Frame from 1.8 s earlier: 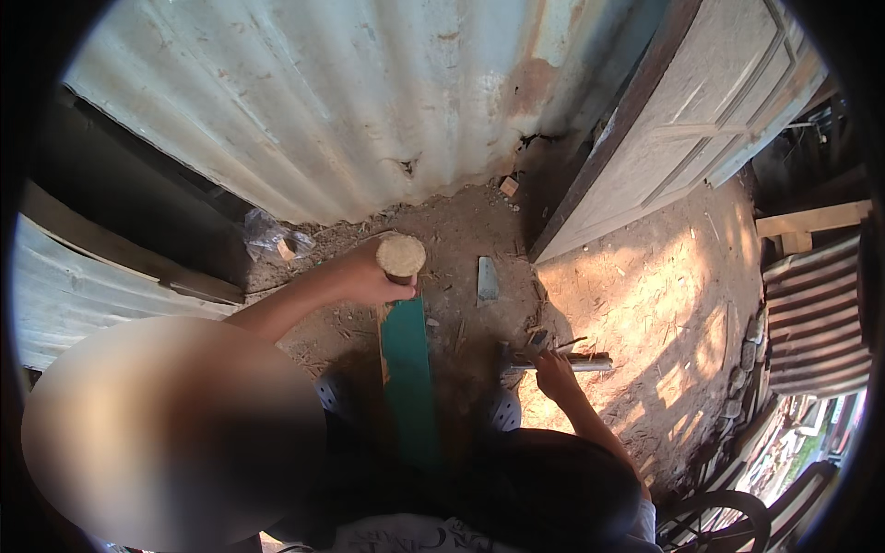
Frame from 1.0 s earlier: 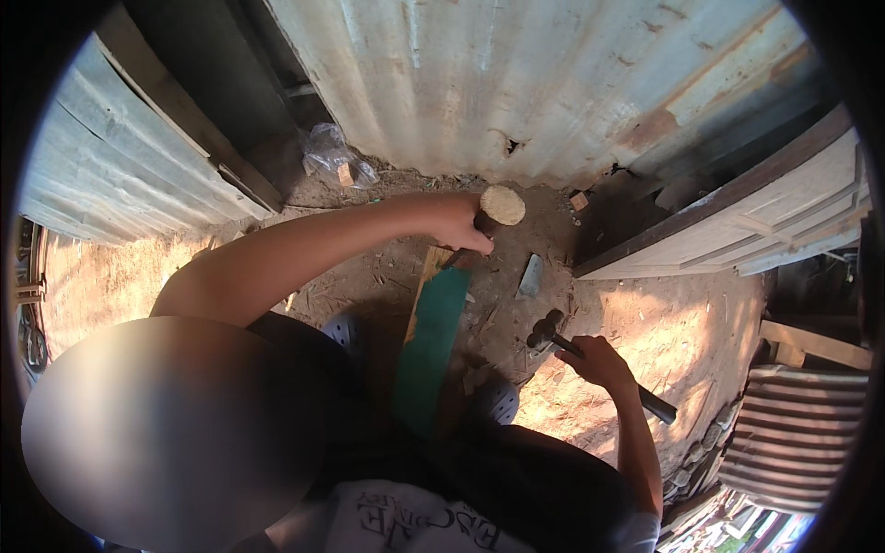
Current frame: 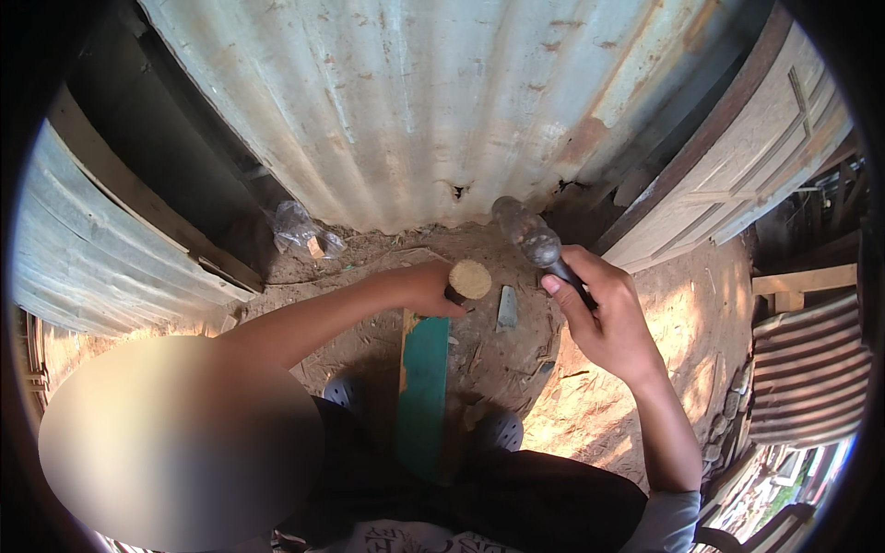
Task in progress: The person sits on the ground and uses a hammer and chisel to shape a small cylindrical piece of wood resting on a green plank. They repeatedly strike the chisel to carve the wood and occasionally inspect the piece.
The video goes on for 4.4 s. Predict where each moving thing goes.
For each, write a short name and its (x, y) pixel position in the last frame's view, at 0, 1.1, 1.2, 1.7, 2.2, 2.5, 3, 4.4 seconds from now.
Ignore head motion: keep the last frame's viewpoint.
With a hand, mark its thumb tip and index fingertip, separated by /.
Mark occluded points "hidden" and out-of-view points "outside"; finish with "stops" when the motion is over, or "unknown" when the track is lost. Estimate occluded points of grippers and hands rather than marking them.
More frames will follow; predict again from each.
ball-peen hammer: (564, 274) (521, 286) (522, 286) (533, 289) (555, 265) (535, 286) (536, 295) (530, 302)
left hand: (459, 313)/(460, 295) (473, 310)/(471, 295) (483, 308)/(481, 292) (485, 311)/(486, 288) (489, 309)/(479, 295) (496, 307)/(484, 298) (491, 303)/(486, 282) (478, 311)/(477, 285)
right hand: (550, 281)/(554, 270) (512, 295)/(517, 284) (515, 297)/(520, 289) (523, 297)/(533, 295) (540, 271)/(550, 269) (523, 290)/(530, 286) (523, 295)/(525, 287) (518, 280)/(517, 298)

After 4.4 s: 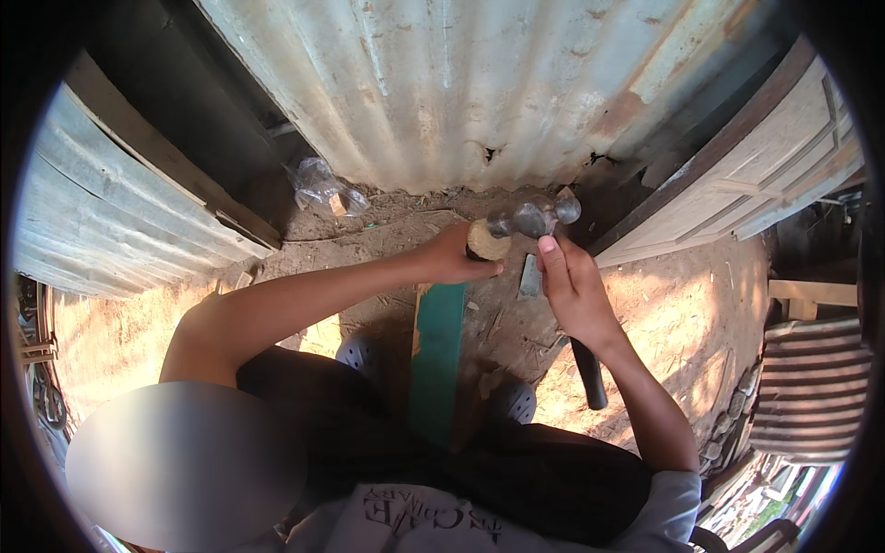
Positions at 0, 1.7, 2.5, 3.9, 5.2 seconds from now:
wooden-handled chisel: (485, 243) (440, 225) (441, 210) (471, 226) (460, 273)
ball-peen hammer: (556, 265) (581, 235) (576, 246) (526, 314) (528, 335)
left hand: (500, 274)/(499, 247) (460, 250)/(451, 246) (460, 232)/(452, 212) (479, 248)/(476, 241) (466, 297)/(463, 277)
right hand: (546, 242)/(543, 261) (575, 221)/(565, 239) (566, 238)/(560, 249) (516, 318)/(523, 319) (491, 355)/(485, 347)

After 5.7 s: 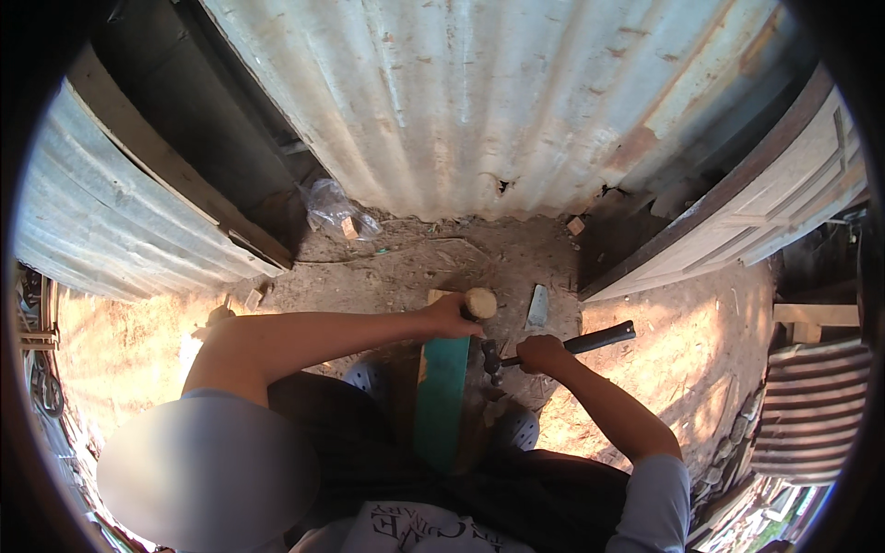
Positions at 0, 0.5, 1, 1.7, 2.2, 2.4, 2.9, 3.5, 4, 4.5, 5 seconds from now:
wooden-handled chisel: (477, 306) (477, 306) (472, 309) (471, 309) (472, 309) (473, 307) (458, 324) (366, 293) (362, 293) (372, 292) (372, 289)
ball-peen hammer: (550, 351) (564, 362) (561, 352) (580, 307) stops
left hand: (480, 332)/(479, 314) (481, 334)/(479, 315) (475, 336)/(472, 309) (478, 337)/(473, 323) (479, 337)/(476, 320) (479, 338)/(476, 318) (443, 340)/(449, 326) (410, 353)/(406, 338) (396, 354)/(396, 341) (402, 352)/(406, 335) (429, 342)/(412, 325)
right hand: (530, 365)/(527, 360) (535, 373)/(535, 367) (532, 366)/(536, 357) (564, 324)/(564, 320) (552, 328)/(552, 327) (553, 332)/(554, 329) stops

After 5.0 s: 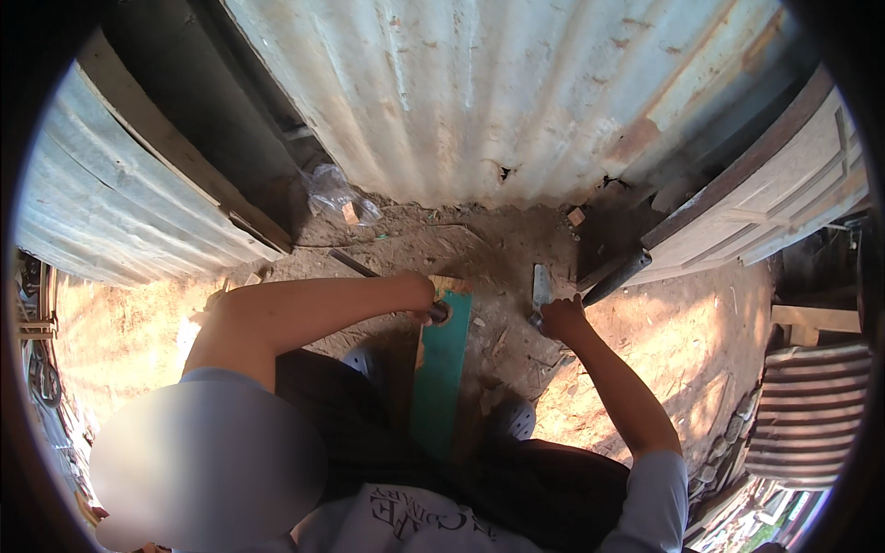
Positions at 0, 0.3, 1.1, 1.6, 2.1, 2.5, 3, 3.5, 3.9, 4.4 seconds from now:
wooden-handled chisel: (371, 274) (372, 281) (384, 258) (382, 261) (378, 262) (373, 261) stops
left hand: (427, 328)/(410, 311) (424, 328)/(413, 314) (400, 288)/(406, 276) (403, 290)/(408, 275) (400, 294)/(406, 275) (399, 291)/(402, 278) stops

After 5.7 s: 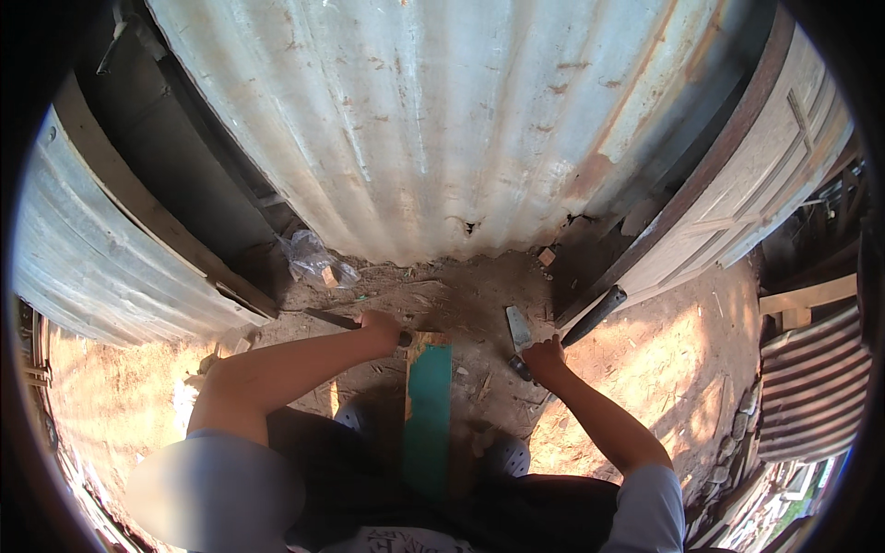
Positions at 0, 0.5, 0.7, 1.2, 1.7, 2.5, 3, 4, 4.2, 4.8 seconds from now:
wooden-handled chisel: (354, 325) (356, 325) (355, 324) (353, 322) (348, 325) (348, 325) (346, 325) (348, 323) (351, 318) (382, 309)
ball-peen hammer: (563, 341) (564, 342) (566, 339) (567, 367) (560, 341) (557, 333) (558, 334) (561, 336) (561, 337) (556, 345)
right hand: (531, 366)/(532, 360) (532, 364)/(532, 358) (541, 361)/(542, 359) (537, 374)/(538, 373) (534, 360)/(537, 352) (537, 363)/(541, 354) (535, 356)/(535, 353) (537, 359)/(538, 355) (536, 361)/(535, 356) (491, 371)/(493, 340)

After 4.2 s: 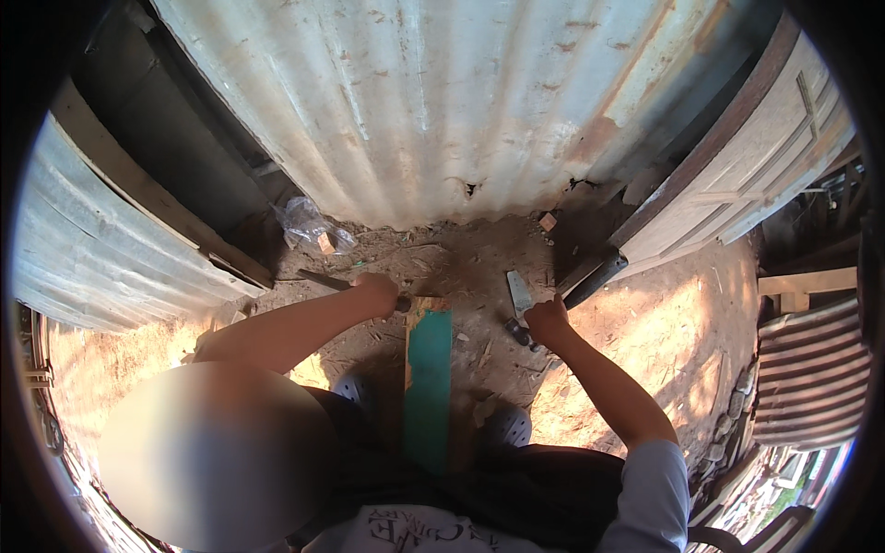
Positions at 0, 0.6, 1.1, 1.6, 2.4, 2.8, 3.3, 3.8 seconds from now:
wooden-handled chisel: (347, 286) (379, 275) (439, 314) (422, 303) (412, 308) (417, 302) (387, 271) (405, 275)
ball-peen hammer: (561, 304) (557, 312) (556, 312) (564, 300) (552, 356) stops
left hand: (381, 318)/(380, 303) (385, 304)/(386, 294) (418, 320)/(426, 320) (405, 306)/(404, 299) (392, 312)/(390, 306) (403, 312)/(405, 304) (408, 299)/(396, 282) (400, 308)/(400, 300)
right hand: (537, 328)/(535, 324) (492, 338)/(493, 307) (463, 342)/(469, 326) (545, 302)/(553, 294) (542, 362)/(545, 353) (542, 369)/(553, 354) stops

